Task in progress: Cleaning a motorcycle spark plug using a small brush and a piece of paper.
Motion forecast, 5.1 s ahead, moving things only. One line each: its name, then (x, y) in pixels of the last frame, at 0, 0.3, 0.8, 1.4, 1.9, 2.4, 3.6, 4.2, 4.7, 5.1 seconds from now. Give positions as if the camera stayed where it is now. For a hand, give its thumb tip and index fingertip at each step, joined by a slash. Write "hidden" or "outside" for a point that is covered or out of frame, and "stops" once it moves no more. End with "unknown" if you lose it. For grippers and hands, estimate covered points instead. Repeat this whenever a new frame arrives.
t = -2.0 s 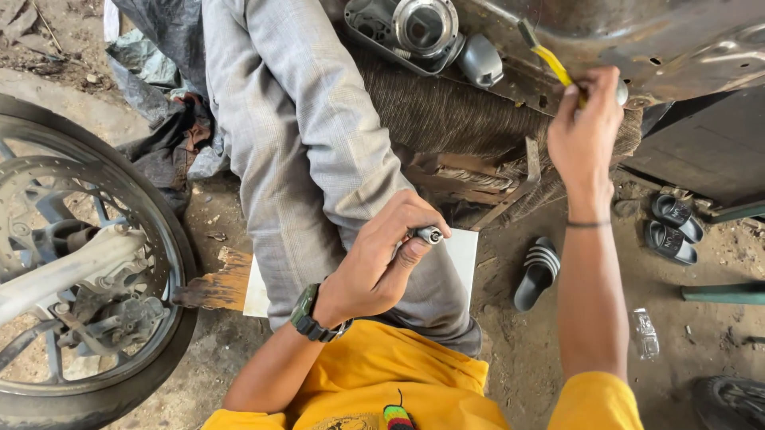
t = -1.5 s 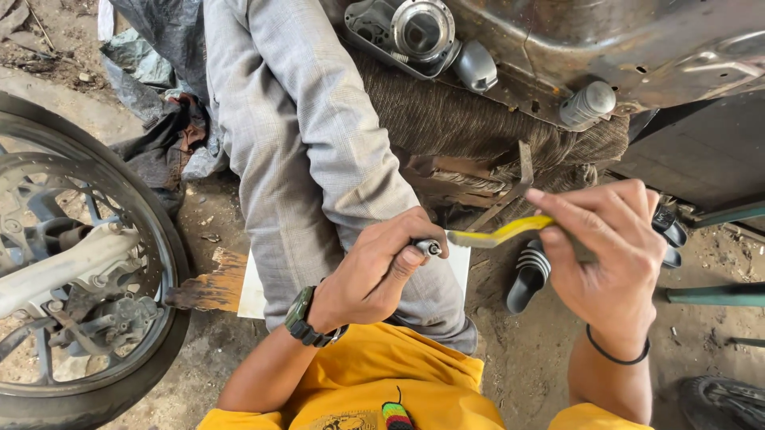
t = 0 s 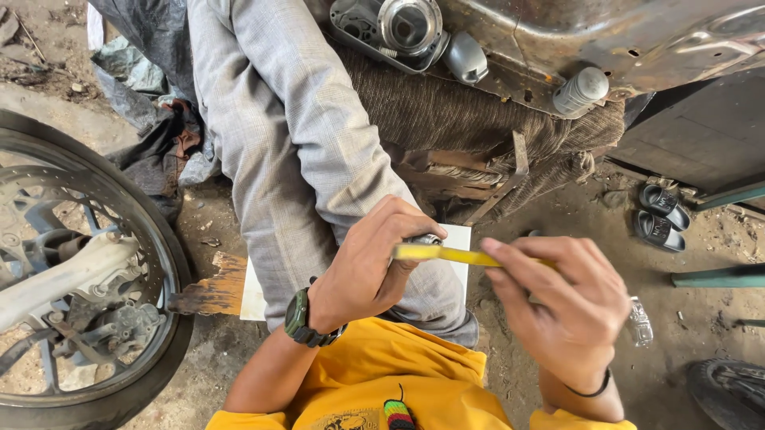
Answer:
spark plug: (426, 240) (405, 227) (415, 233) (415, 230) (417, 226) (409, 223) (514, 163) (523, 170) (524, 207) (519, 213)
small yellow-handled wire brush: (464, 256) (500, 255) (473, 266) (469, 221) (478, 238) (457, 238) (492, 220) (516, 224) (553, 212) (541, 212)
left hand: (414, 250)/(438, 231) (405, 234)/(419, 217) (413, 235)/(427, 218) (423, 234)/(432, 213) (423, 232)/(433, 215) (413, 235)/(417, 213) (518, 166)/(512, 154) (516, 173)/(528, 162) (526, 221)/(526, 199) (521, 229)/(514, 207)
right hand: (494, 262)/(497, 245) (519, 263)/(524, 250) (490, 264)/(496, 250) (485, 231)/(487, 223) (489, 241)/(490, 228) (480, 254)/(480, 237) (509, 248)/(495, 234) (528, 248)/(503, 242) (533, 222)/(533, 204) (526, 223)/(532, 222)

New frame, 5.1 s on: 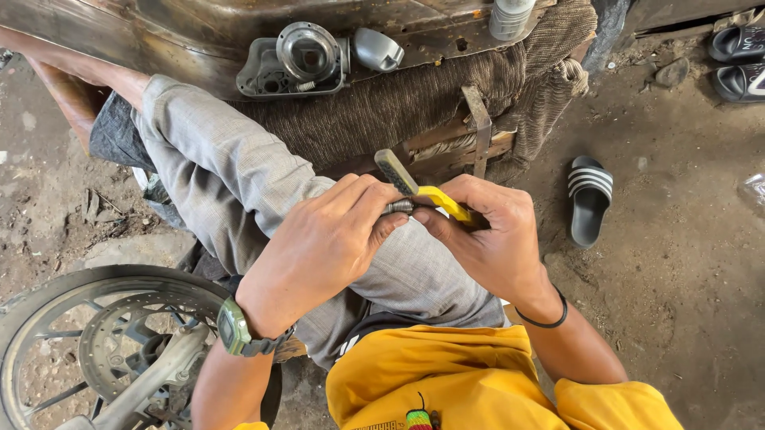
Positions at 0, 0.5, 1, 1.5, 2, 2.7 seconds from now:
spark plug: (398, 208) (391, 212) (384, 216) (340, 231) (321, 248) (326, 251)
small yellow-handled wire brush: (428, 193) (420, 213) (446, 198) (444, 57) (367, 248) (359, 225)
left hand: (404, 222)/(393, 203) (397, 230)/(372, 225) (384, 225)/(382, 209) (351, 236)/(361, 220) (327, 255)/(336, 234) (332, 256)/(336, 238)
right hand: (415, 211)/(425, 206) (412, 225)/(419, 214) (434, 204)/(442, 201) (446, 87)/(444, 94) (402, 243)/(402, 220) (401, 224)/(399, 205)

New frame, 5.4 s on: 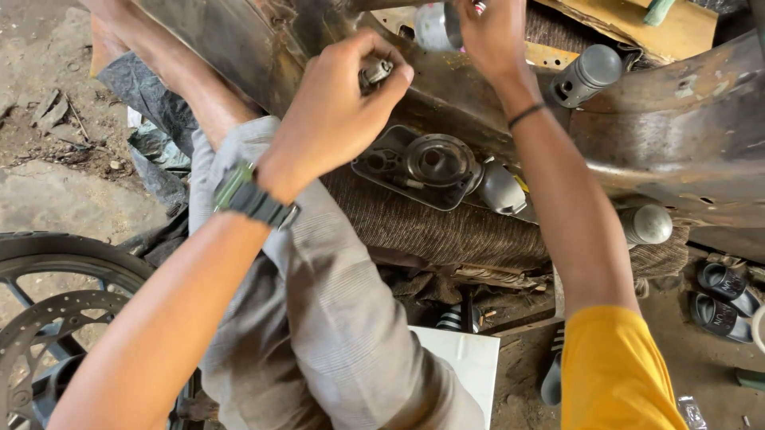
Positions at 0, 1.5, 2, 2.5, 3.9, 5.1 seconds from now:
spark plug: (377, 73) hidden (432, 70) (410, 223) outside outside
left hand: (408, 69)/(409, 70) (466, 89)/(463, 28) (456, 99)/(440, 67) (459, 240)/(436, 211) outside outside

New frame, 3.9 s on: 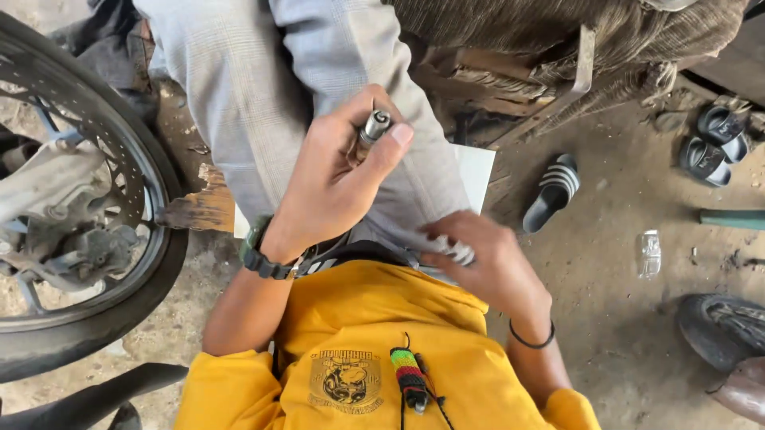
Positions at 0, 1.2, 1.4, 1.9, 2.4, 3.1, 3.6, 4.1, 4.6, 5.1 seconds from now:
spark plug: (371, 131) (438, 193) (419, 189) (415, 195) (408, 207) (423, 204) (400, 177) (414, 186) stops
small piece of grey sandpaper: (440, 246) (489, 206) (481, 202) (475, 201) (471, 196) (463, 189) (470, 171) (468, 188) (465, 184) (466, 181)
left hand: (411, 124)/(390, 148) (480, 207)/(467, 208) (467, 192)/(449, 210) (467, 200)/(449, 206) (468, 205)/(458, 214) (453, 208)/(462, 176) (446, 192)/(440, 175) (455, 201)/(453, 185) (453, 197)/(449, 182) (445, 195)/(449, 183)
right hand: (427, 245)/(424, 229) (480, 219)/(484, 193) (472, 216)/(497, 193) (469, 206)/(484, 195) (467, 200)/(479, 190) (478, 186)/(472, 184) (457, 194)/(482, 152) (481, 196)/(478, 182) (473, 191)/(472, 179) (477, 189)/(479, 184)

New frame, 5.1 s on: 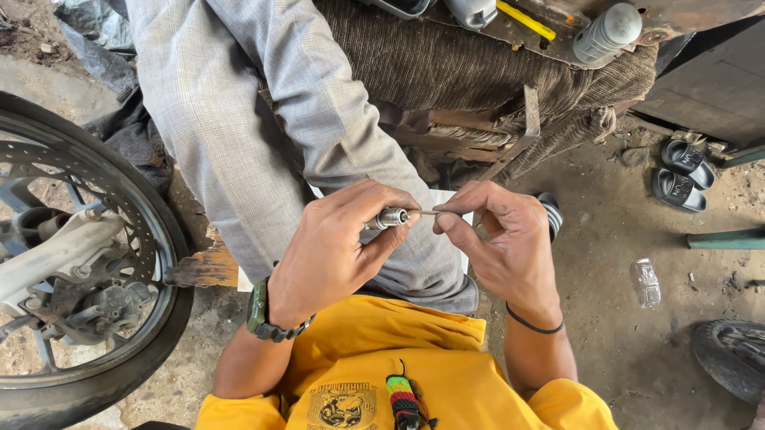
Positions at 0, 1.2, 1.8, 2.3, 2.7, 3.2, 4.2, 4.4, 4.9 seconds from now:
spark plug: (390, 217) (394, 211) (396, 207) (396, 213) (403, 226) (403, 215) (395, 229) (400, 235) (403, 243)
small piece of grey sandpaper: (428, 213) (433, 193) (436, 214) (443, 213) (446, 210) (443, 208) (442, 223) stops
left hand: (410, 223)/(413, 214) (416, 199)/(422, 201) (428, 217)/(435, 228) (430, 221)/(437, 222) (433, 216)/(441, 215) (433, 213)/(441, 208) (440, 225)/(434, 221) (442, 228)/(437, 227) (437, 228)/(438, 230)
right hand: (439, 219)/(442, 216) (433, 193)/(434, 199) (428, 213)/(432, 206) (438, 214)/(439, 207) (437, 210)/(434, 203) (444, 209)/(451, 206) (442, 228)/(443, 218) stops

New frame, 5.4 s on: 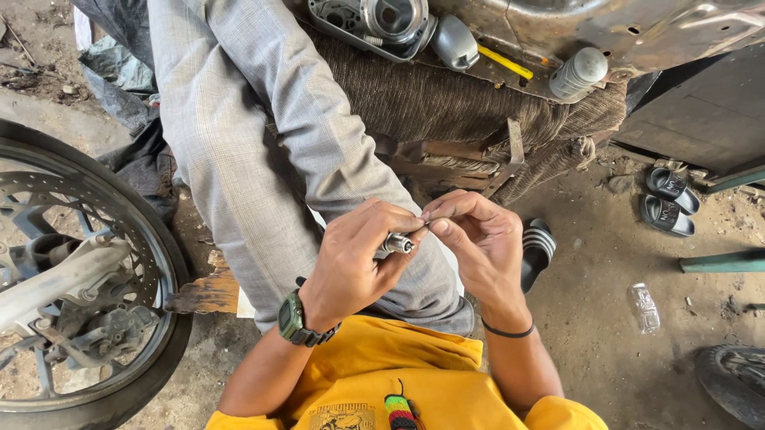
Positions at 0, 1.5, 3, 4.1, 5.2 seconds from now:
spark plug: (398, 244) (376, 240) (385, 256) (405, 274) (397, 258)
left hand: (422, 227)/(422, 231) (409, 215)/(417, 210) (435, 241)/(433, 260) (433, 234)/(432, 241) (436, 232)/(430, 240)
right hand: (430, 218)/(432, 218) (434, 207)/(432, 206) (444, 243)/(441, 236) (444, 235)/(438, 225) (440, 226)/(438, 225)

